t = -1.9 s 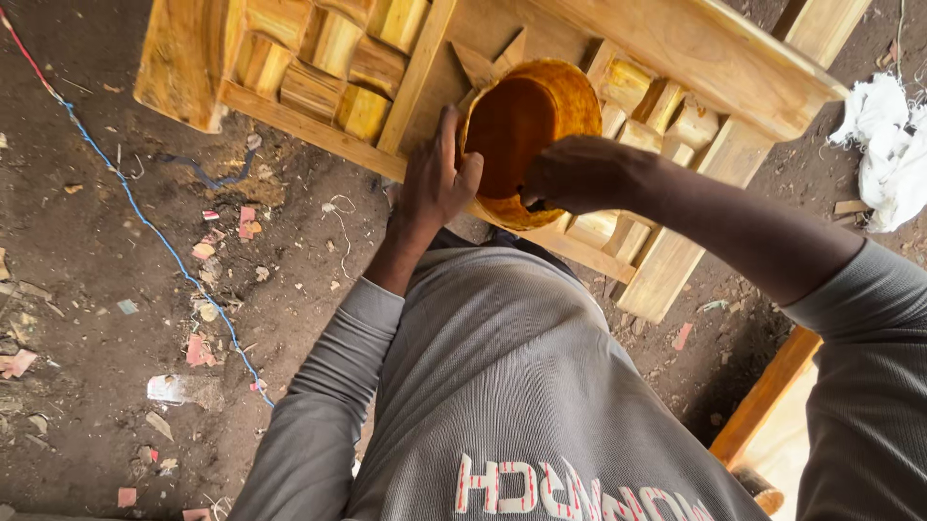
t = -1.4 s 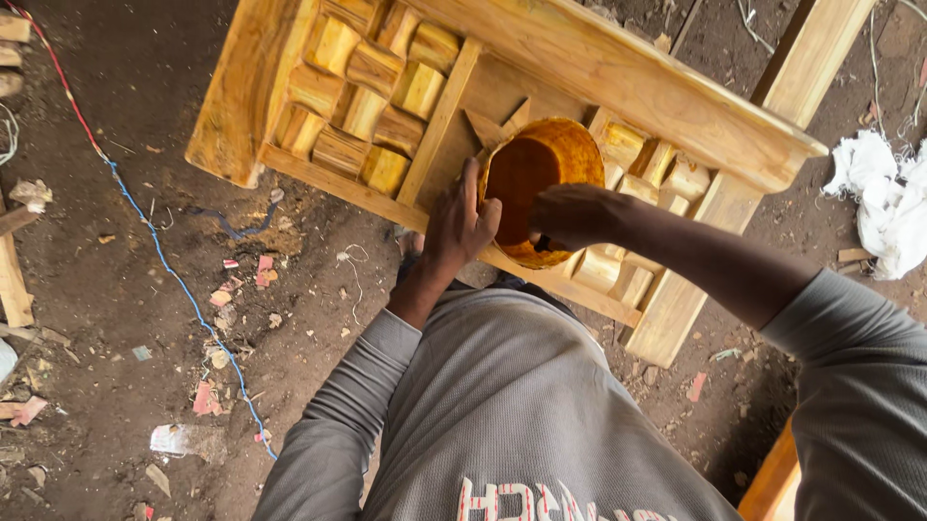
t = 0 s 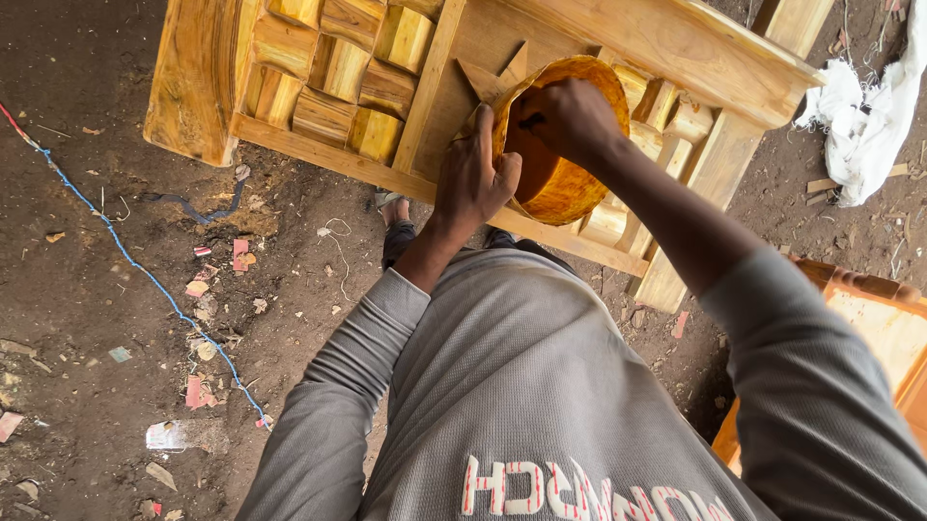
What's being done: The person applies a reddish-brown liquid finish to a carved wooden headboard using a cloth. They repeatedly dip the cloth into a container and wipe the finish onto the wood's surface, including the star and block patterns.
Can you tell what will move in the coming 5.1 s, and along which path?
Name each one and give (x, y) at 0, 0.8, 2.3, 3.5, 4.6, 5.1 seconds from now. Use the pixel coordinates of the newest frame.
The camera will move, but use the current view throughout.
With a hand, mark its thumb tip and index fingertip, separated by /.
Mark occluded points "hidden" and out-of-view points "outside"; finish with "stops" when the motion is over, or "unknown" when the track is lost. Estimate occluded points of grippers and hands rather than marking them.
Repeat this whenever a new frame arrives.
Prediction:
small dark green cloth: (529, 120) (696, 127) (683, 138) (690, 128) (647, 134) (682, 184)
left hand: (506, 156)/(488, 111) (502, 160)/(479, 113) (520, 145)/(511, 120) (516, 139)/(507, 125) (514, 139)/(509, 113) (509, 141)/(502, 114)
right hand: (527, 125)/(518, 118) (691, 143)/(719, 118) (686, 155)/(674, 146) (692, 137)/(679, 130) (655, 141)/(643, 125) (679, 182)/(677, 169)

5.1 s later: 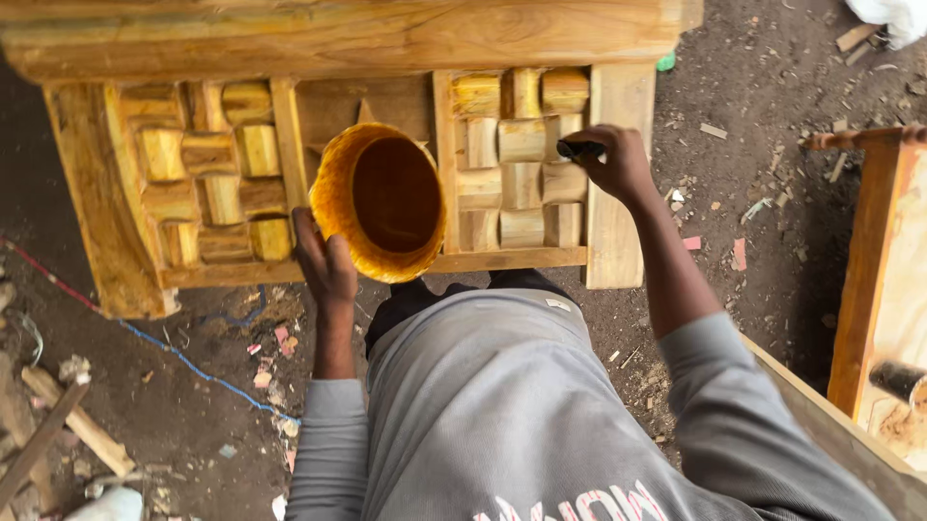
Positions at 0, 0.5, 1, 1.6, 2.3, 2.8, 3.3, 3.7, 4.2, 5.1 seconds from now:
yellow stained finish container: (377, 201) (381, 195) (386, 189) (395, 194) (400, 204) (379, 204) (370, 210) (381, 204) (382, 182) (395, 200)
small dark green cloth: (578, 149) (494, 133) (463, 133) (474, 149) (426, 180) (367, 191) (369, 188) (371, 186) (381, 172) (481, 165)
left hand: (335, 232)/(323, 208) (335, 226)/(328, 209) (337, 223)/(323, 194) (346, 223)/(306, 188) (355, 237)/(323, 201) (340, 231)/(302, 197) (327, 238)/(308, 216) (336, 235)/(310, 204) (344, 217)/(324, 193) (346, 232)/(339, 218)
right hand: (574, 148)/(565, 137) (486, 151)/(490, 116) (492, 148)/(459, 135) (476, 154)/(465, 140) (427, 200)/(414, 159) (369, 184)/(362, 189) (381, 177)/(385, 175) (367, 192)/(355, 185) (399, 194)/(378, 163) (497, 171)/(473, 156)

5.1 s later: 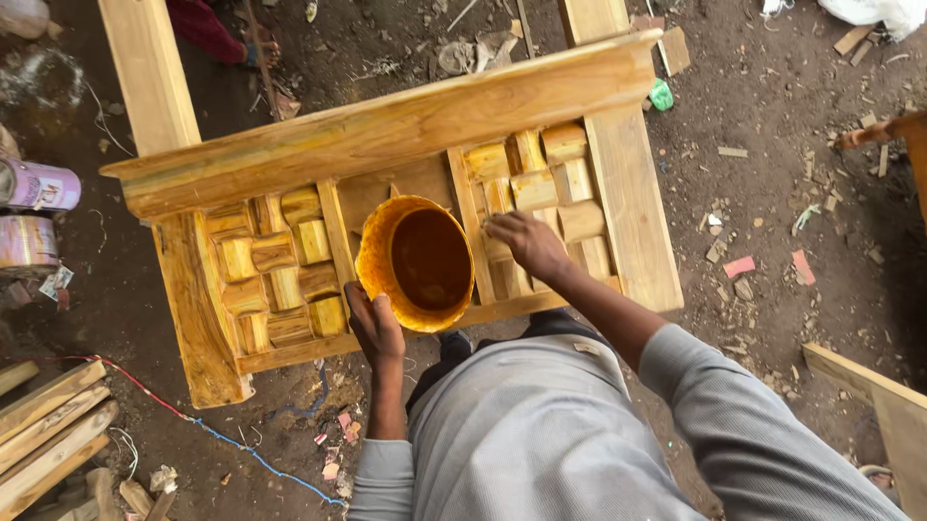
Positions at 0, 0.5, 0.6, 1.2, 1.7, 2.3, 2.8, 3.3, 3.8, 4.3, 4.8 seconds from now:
small dark green cloth: (490, 227) (474, 221) (468, 197) (475, 187) (500, 180) (471, 170) (477, 185) (496, 175) (487, 175) (527, 185) (534, 195)
left hand: (376, 295)/(371, 286) (378, 294)/(372, 285) (378, 295)/(373, 287) (380, 294)/(374, 281) (380, 291)/(376, 280) (384, 294)/(378, 283) (386, 293)/(362, 266) (382, 293)/(367, 267) (376, 294)/(368, 280) (371, 288)/(364, 277) (381, 295)/(370, 284)
right hand: (504, 230)/(481, 221) (479, 219)/(470, 210) (476, 203)/(469, 196) (472, 188)/(472, 184) (499, 176)/(502, 174) (471, 177)/(469, 169) (478, 186)/(473, 178) (485, 176)/(490, 171) (491, 178)/(492, 171) (522, 179)/(515, 181) (527, 195)/(525, 193)

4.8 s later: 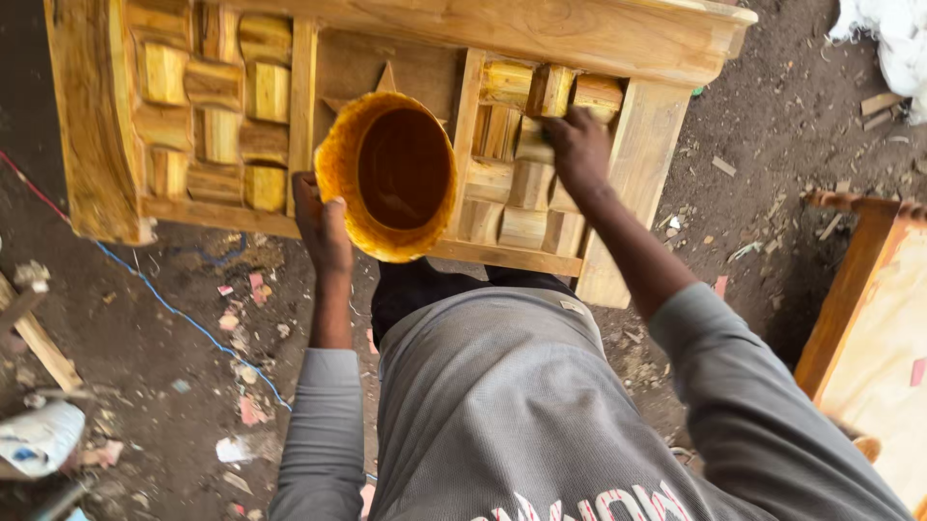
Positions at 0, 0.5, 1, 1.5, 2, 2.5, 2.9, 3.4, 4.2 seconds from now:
yellow stained finish container: (385, 177) (398, 178) (395, 167) (382, 160) (397, 170) (405, 159) (412, 158) (410, 165) (409, 170)
small dark green cloth: (549, 132) (530, 148) (543, 118) (521, 107) (552, 119) (583, 132) (559, 128) (568, 55) (513, 39)
left hand: (338, 200)/(327, 180) (349, 203)/(344, 182) (342, 193)/(332, 177) (329, 187)/(319, 178) (344, 189)/(333, 180) (353, 191)/(348, 189) (358, 187)/(356, 181) (360, 190)/(353, 186) (356, 197)/(345, 184)
right hand: (541, 128)/(539, 124) (544, 165)/(526, 157) (539, 105)/(543, 104) (519, 111)/(515, 93) (525, 107)/(523, 102) (587, 135)/(574, 128) (561, 139)/(551, 131) (560, 55)/(558, 37) (543, 52)/(505, 57)

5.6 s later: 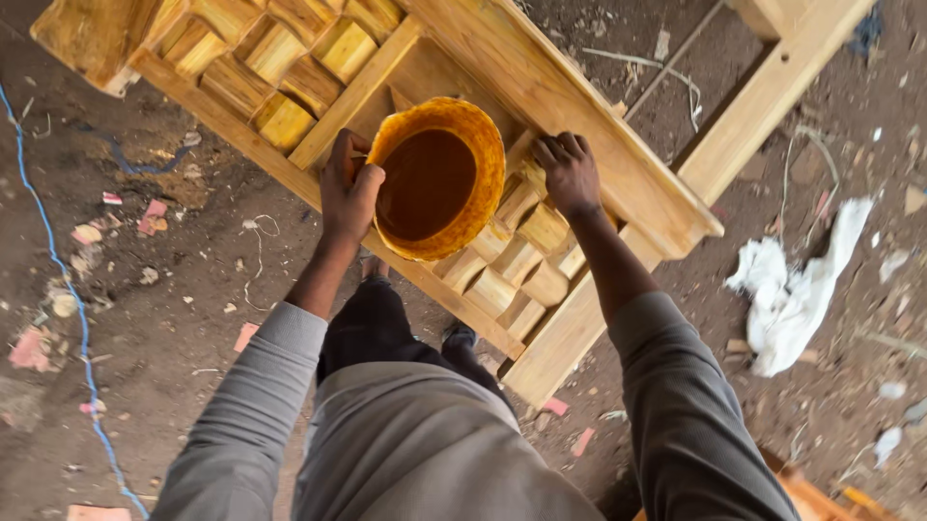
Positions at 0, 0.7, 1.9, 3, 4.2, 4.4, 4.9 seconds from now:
yellow stained finish container: (436, 178) (429, 174) (492, 246) (516, 232) (509, 231) (506, 231) (516, 234)
small dark green cloth: (540, 149) (632, 252) (574, 301) (514, 248) (484, 210) (517, 218) (645, 252)
left hand: (375, 172)/(367, 162) (379, 165)/(371, 152) (443, 260)/(434, 250) (462, 237)/(432, 200) (464, 240)/(441, 207) (464, 239)/(436, 201) (464, 238)/(442, 209)
right hand: (545, 163)/(536, 151) (643, 254)/(644, 241) (572, 311)/(583, 273) (504, 268)/(486, 261) (485, 221)/(466, 209) (512, 227)/(505, 200) (641, 260)/(656, 243)

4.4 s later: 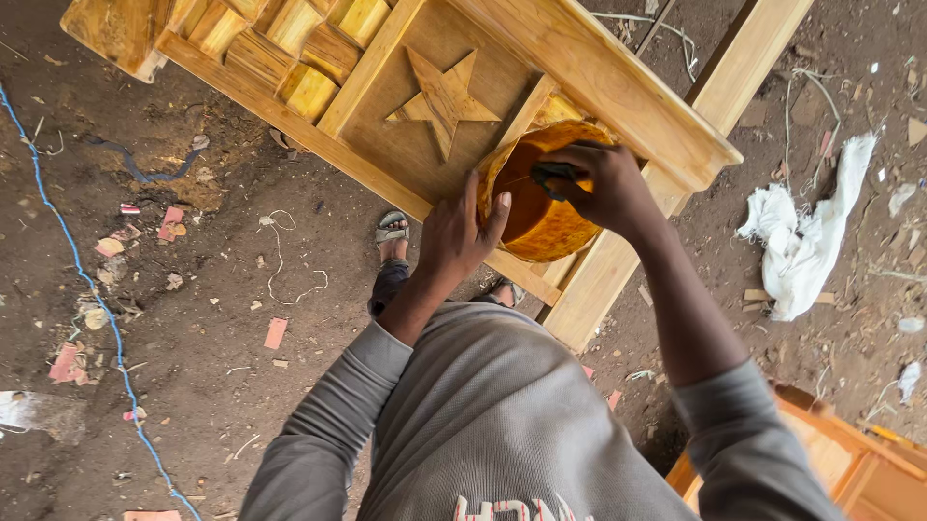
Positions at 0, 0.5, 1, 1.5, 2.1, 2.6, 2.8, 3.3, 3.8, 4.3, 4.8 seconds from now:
yellow stained finish container: (543, 191) (553, 194) (535, 196) (522, 192) (526, 198) (523, 197) (532, 194) (535, 193) (532, 189) (530, 183) (525, 173)
small dark green cloth: (555, 177) (679, 200) (607, 188) (600, 192) (603, 219) (607, 228) (614, 205) (599, 188) (595, 172) (625, 166) (686, 147)
left hand: (505, 201)/(472, 169) (506, 199)/(480, 175) (482, 222)/(468, 213) (473, 224)/(459, 209) (478, 228)/(459, 206) (478, 218)/(462, 198) (481, 219)/(467, 186) (489, 215)/(481, 198) (487, 209)/(475, 196) (485, 194)/(477, 180) (487, 183)/(472, 171)
right hand: (550, 186)/(543, 160) (676, 208)/(689, 190) (608, 194)/(601, 187) (601, 209)/(595, 200) (605, 215)/(604, 214) (607, 222)/(604, 218) (613, 210)/(610, 211) (597, 186)/(587, 183) (601, 178)/(588, 175) (622, 179)/(616, 164) (683, 142)/(681, 140)

